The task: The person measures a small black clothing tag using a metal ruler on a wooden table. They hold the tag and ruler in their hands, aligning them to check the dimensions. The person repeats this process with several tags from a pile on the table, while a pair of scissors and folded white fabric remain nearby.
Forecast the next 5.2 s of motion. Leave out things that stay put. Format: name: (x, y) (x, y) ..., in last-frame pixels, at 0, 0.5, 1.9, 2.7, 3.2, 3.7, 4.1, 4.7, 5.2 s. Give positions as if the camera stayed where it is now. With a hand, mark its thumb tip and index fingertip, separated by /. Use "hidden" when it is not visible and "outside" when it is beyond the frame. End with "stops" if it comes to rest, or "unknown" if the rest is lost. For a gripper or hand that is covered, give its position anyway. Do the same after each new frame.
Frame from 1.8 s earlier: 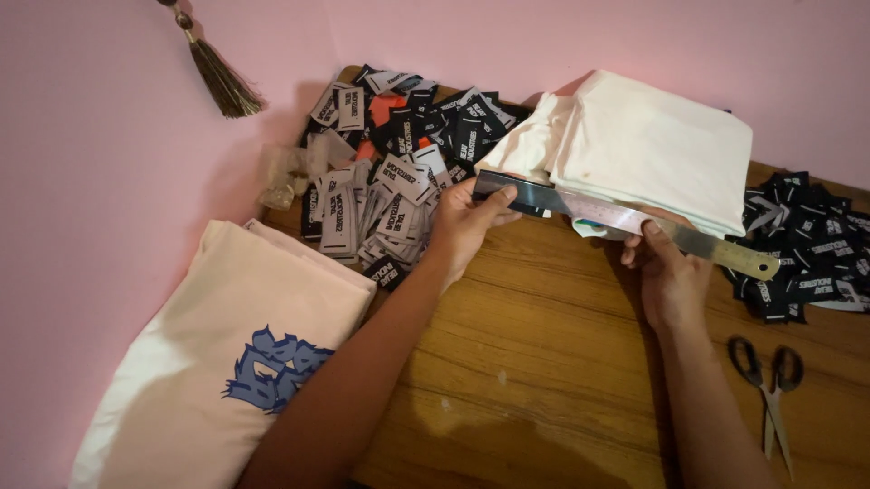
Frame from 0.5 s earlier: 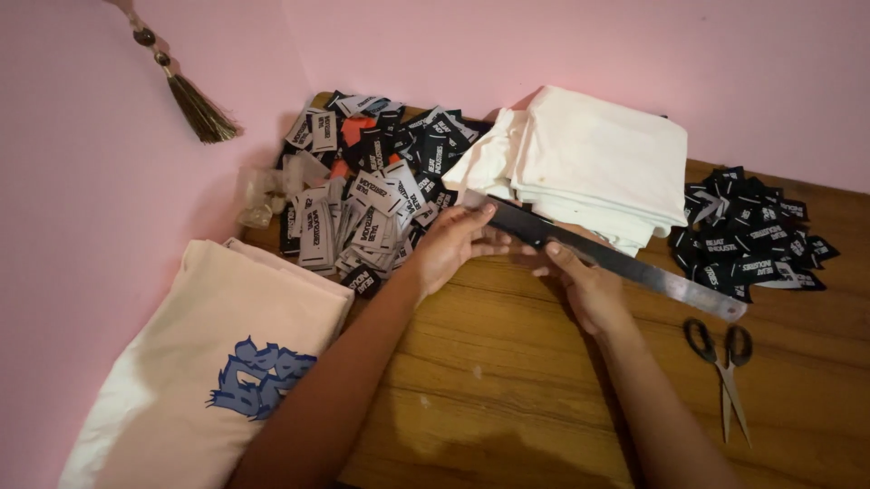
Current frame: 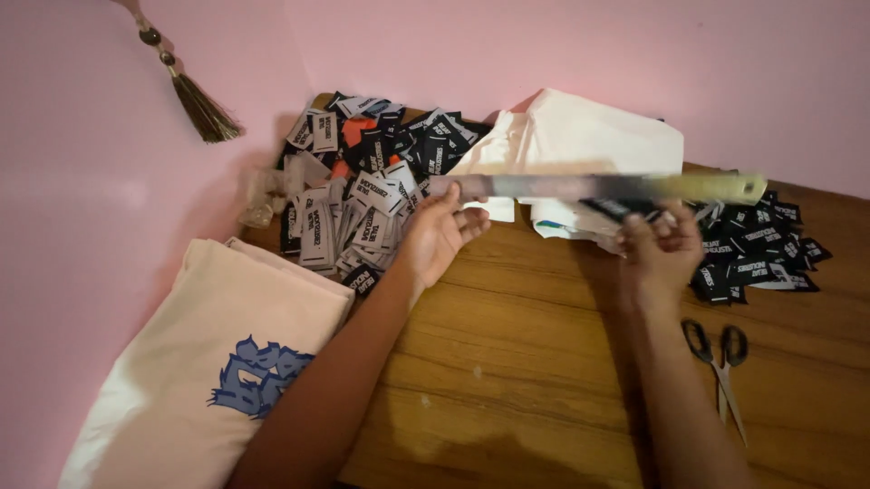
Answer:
metal ruler: (598, 187) (569, 156) (622, 248) (625, 248) (615, 246) (616, 246) (627, 246) (614, 228) (618, 222)
small black clothing tag: hidden hidden hidden hidden hidden hidden (415, 156) (445, 193) (455, 179)
left hand: (457, 182)/(469, 197) (438, 178)/(457, 178) (428, 220)/(417, 189) (426, 204)/(439, 167) (436, 175)/(424, 175) (417, 150)/(417, 151) (454, 137)/(433, 160) (447, 192)/(441, 201) (451, 188)/(446, 193)
right hand: (629, 215)/(660, 205) (702, 238)/(754, 220) (618, 215)/(590, 222) (622, 214)/(597, 223) (620, 215)/(589, 239) (623, 219)/(588, 240) (640, 213)/(606, 228) (631, 208)/(608, 203) (623, 216)/(620, 201)

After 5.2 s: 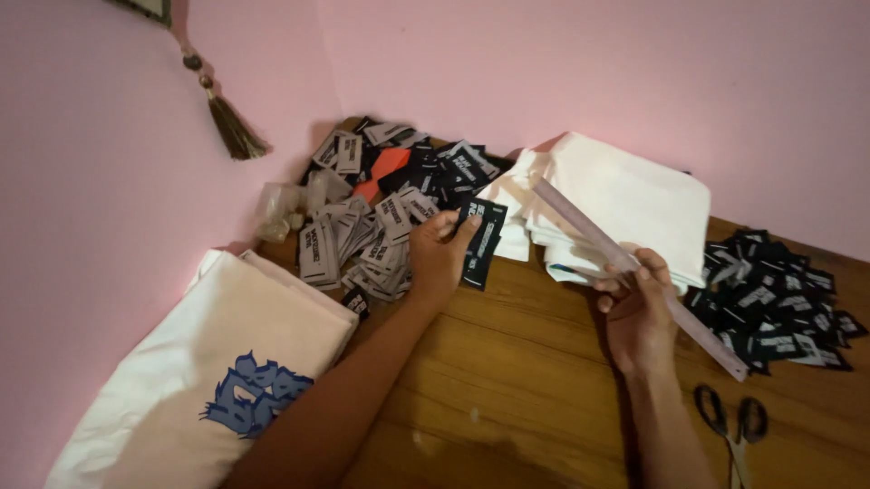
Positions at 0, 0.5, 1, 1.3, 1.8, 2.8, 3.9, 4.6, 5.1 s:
black clothing tag: (481, 255) (481, 255) (493, 246) (499, 251) (508, 260) (512, 266) (509, 265) (505, 263) (509, 246)
small black clothing tag: (480, 216) (447, 209) (453, 219) stops
left hand: (475, 225)/(470, 228) (451, 209)/(458, 211) (492, 241)/(503, 238) (435, 215)/(441, 200) (505, 250)/(511, 242) (510, 248)/(515, 247) (514, 245)/(519, 246) (518, 238)/(520, 251) (510, 241)/(502, 228)
right hand: (642, 270)/(641, 254) (645, 275)/(644, 266) (672, 279)/(664, 273) (671, 280)/(664, 272) (676, 266)/(643, 259) (646, 268)/(629, 288) (643, 268)/(630, 288) (638, 270)/(631, 296) (627, 266)/(615, 296)

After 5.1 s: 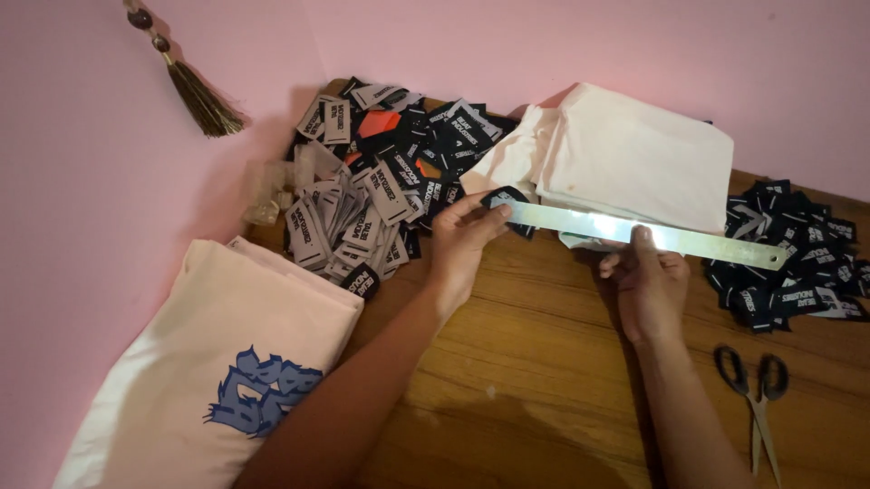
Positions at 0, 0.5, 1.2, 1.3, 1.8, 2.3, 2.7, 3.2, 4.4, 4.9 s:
metal ruler: (642, 235) (642, 237) (654, 240) stops
black clothing tag: (510, 212) (524, 215) (524, 236) (523, 240) (527, 246) (532, 255) stops
left hand: (514, 208)/(504, 193) (510, 224)/(504, 211) (481, 185)/(534, 213) (482, 185)/(536, 214) (485, 188)/(556, 224) (486, 189)/(563, 231) stops
right hand: (641, 227)/(628, 260) (642, 228)/(639, 260) (657, 228)/(645, 246) (656, 230)/(644, 248) (660, 228)/(649, 259) (663, 230)/(655, 249) (662, 230)/(649, 246) (660, 228)/(647, 251) (658, 228)/(643, 255) (658, 228)/(639, 249)

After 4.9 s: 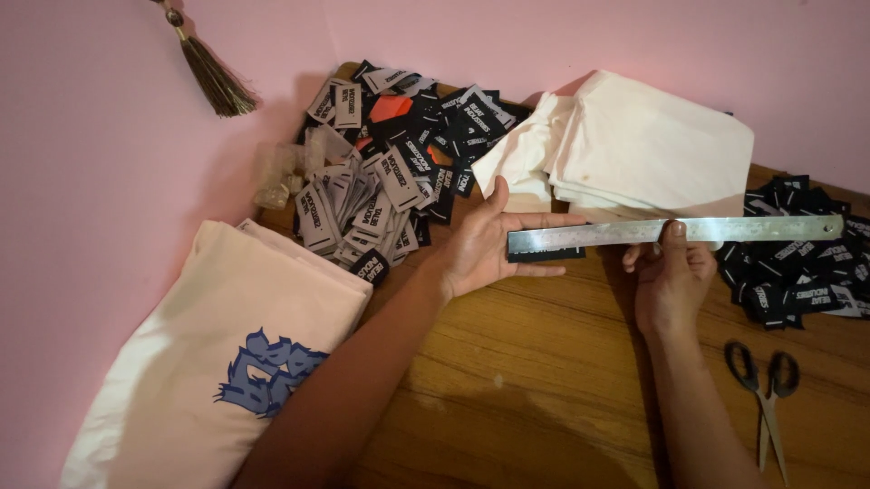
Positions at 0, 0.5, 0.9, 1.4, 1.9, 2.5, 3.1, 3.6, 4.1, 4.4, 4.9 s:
metal ruler: (676, 230) (677, 232) (691, 232) stops
black clothing tag: (546, 246) (546, 242) (530, 224) (523, 229) (529, 235) (532, 244) (533, 246) (530, 243) (531, 241) stops
left hand: (504, 177)/(578, 223) (500, 175)/(573, 217) (534, 210)/(545, 207) (540, 215)/(543, 189) (531, 213)/(528, 209) (538, 223)/(553, 202) (535, 218)/(552, 209) stops
right hand: (674, 220)/(653, 242) (680, 222)/(671, 254) (692, 220)/(678, 242) (702, 221)/(687, 238) (693, 222)/(677, 246) (691, 222)/(674, 245) stops

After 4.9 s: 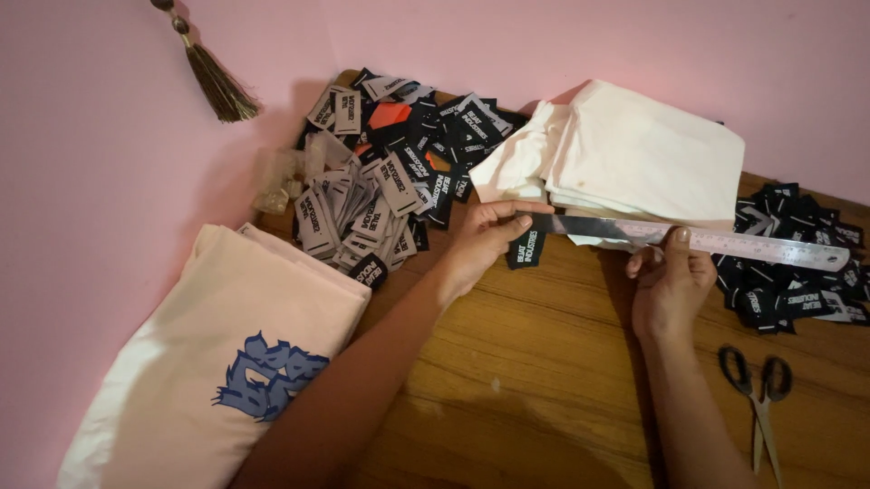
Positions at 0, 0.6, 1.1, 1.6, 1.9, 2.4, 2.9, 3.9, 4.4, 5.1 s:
black clothing tag: (527, 240) (524, 235) (535, 228) (548, 246) (544, 239) (542, 221) (532, 232) (523, 215) (531, 234) (529, 236)
left hand: (534, 220)/(549, 211) (534, 218)/(537, 206) (531, 219)/(517, 212) (535, 232)/(527, 222) (527, 233)/(534, 221) (491, 174)/(525, 167) (507, 180)/(545, 215) (513, 201)/(531, 188) (507, 192)/(540, 202) (512, 187)/(539, 198)
right hand: (681, 226)/(664, 253) (682, 227)/(666, 265) (679, 229)/(662, 251) (683, 228)/(667, 242) (701, 227)/(683, 259) (681, 226)/(669, 259) (674, 225)/(661, 255) (687, 230)/(676, 257) (681, 226)/(669, 245) (688, 227)/(676, 257)

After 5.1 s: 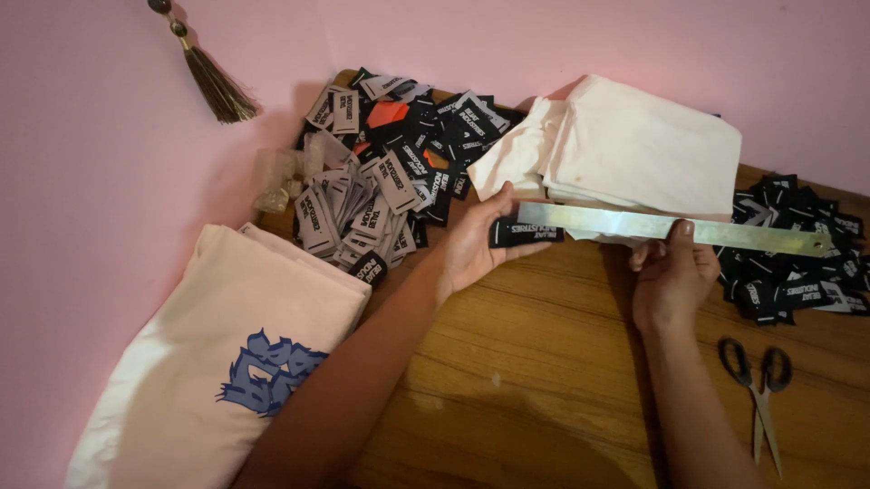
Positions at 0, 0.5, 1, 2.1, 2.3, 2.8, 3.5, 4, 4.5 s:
metal ruler: (674, 228) (667, 230) (671, 230) (675, 231) (669, 231) (676, 230) (674, 231) (667, 233) (646, 234)
black clothing tag: (526, 231) (529, 232) (533, 239) (532, 242) (531, 242) (532, 245) (525, 245) (521, 238) (526, 257)
left hand: (509, 183)/(536, 193) (495, 171)/(553, 196) (509, 188)/(557, 193) (500, 178)/(563, 207) (498, 174)/(566, 207) (521, 260)/(562, 206) (518, 255)/(568, 210) (523, 204)/(561, 205) (521, 201)/(570, 219)
right hand: (685, 220)/(673, 250) (664, 218)/(648, 238) (668, 218)/(656, 245) (668, 219)/(657, 248) (667, 219)/(657, 244) (677, 218)/(663, 240) (672, 219)/(661, 250) (677, 221)/(670, 253) (659, 228)/(647, 242)

